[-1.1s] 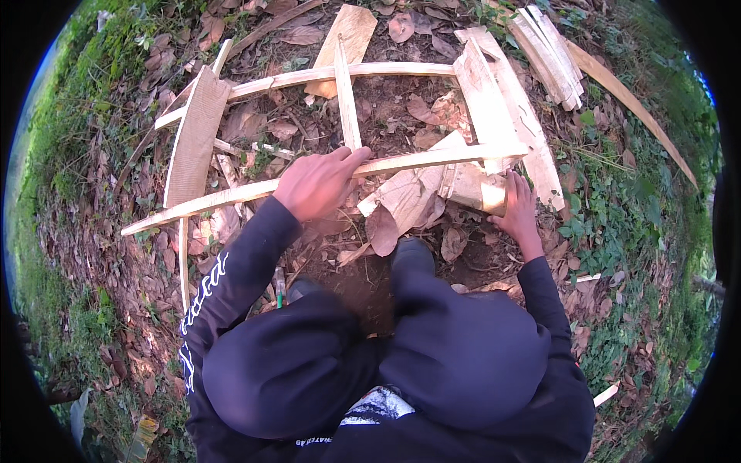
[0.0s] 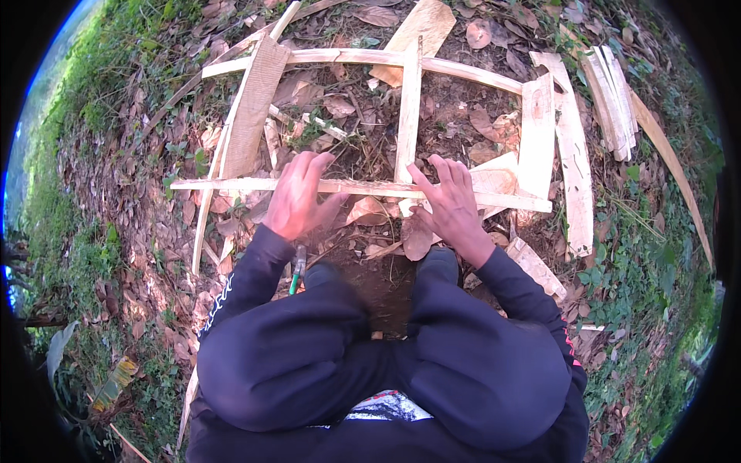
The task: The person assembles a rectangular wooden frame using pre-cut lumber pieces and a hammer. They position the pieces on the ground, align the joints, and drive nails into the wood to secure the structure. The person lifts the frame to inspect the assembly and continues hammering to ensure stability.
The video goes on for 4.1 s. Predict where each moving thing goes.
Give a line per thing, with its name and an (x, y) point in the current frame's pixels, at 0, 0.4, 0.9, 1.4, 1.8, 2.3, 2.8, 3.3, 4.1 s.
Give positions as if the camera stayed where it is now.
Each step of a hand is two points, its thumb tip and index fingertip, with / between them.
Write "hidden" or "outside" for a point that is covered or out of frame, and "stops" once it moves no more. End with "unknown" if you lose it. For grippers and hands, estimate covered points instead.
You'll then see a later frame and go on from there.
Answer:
long narrow wooden rail: (365, 189) (357, 189) (321, 185) (303, 179) (298, 181) (297, 174) (297, 180) (299, 174) (304, 172)
wide rough-sawn plank: (252, 110) (252, 110) (252, 110) (259, 104) (261, 109) (267, 106) (264, 113) stops
left hand: (342, 197)/(335, 153) (306, 195)/(308, 179) (283, 193)/(274, 188) (257, 171)/(250, 168) (256, 169)/(257, 176) (266, 171)/(264, 177) (277, 212)/(271, 210) (284, 256)/(284, 256) (285, 262)/(283, 261)
right hand: (420, 205)/(415, 166) (412, 204)/(406, 177) (412, 199)/(409, 177) (419, 193)/(415, 173) (423, 192)/(418, 174) (424, 187)/(420, 166) (422, 194)/(415, 170) (418, 187)/(422, 167) (424, 193)/(419, 158)

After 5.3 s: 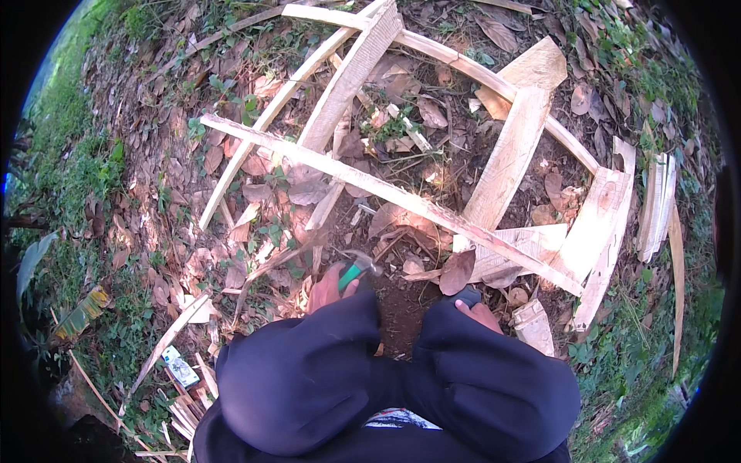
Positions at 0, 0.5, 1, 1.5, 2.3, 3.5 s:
green-handled hammer: (352, 272) (349, 266) (339, 271) (335, 267) (311, 257) (256, 409)
left hand: (357, 284)/(341, 264) (357, 272)/(345, 256) (353, 258)/(343, 244) (352, 247)/(344, 235) (313, 270)/(306, 261) (270, 423)/(263, 406)
right hand: (458, 304)/(468, 321) (467, 330)/(468, 342) (464, 319)/(461, 329) (466, 330)/(459, 334) (554, 370)/(545, 350) (486, 462)/(485, 458)

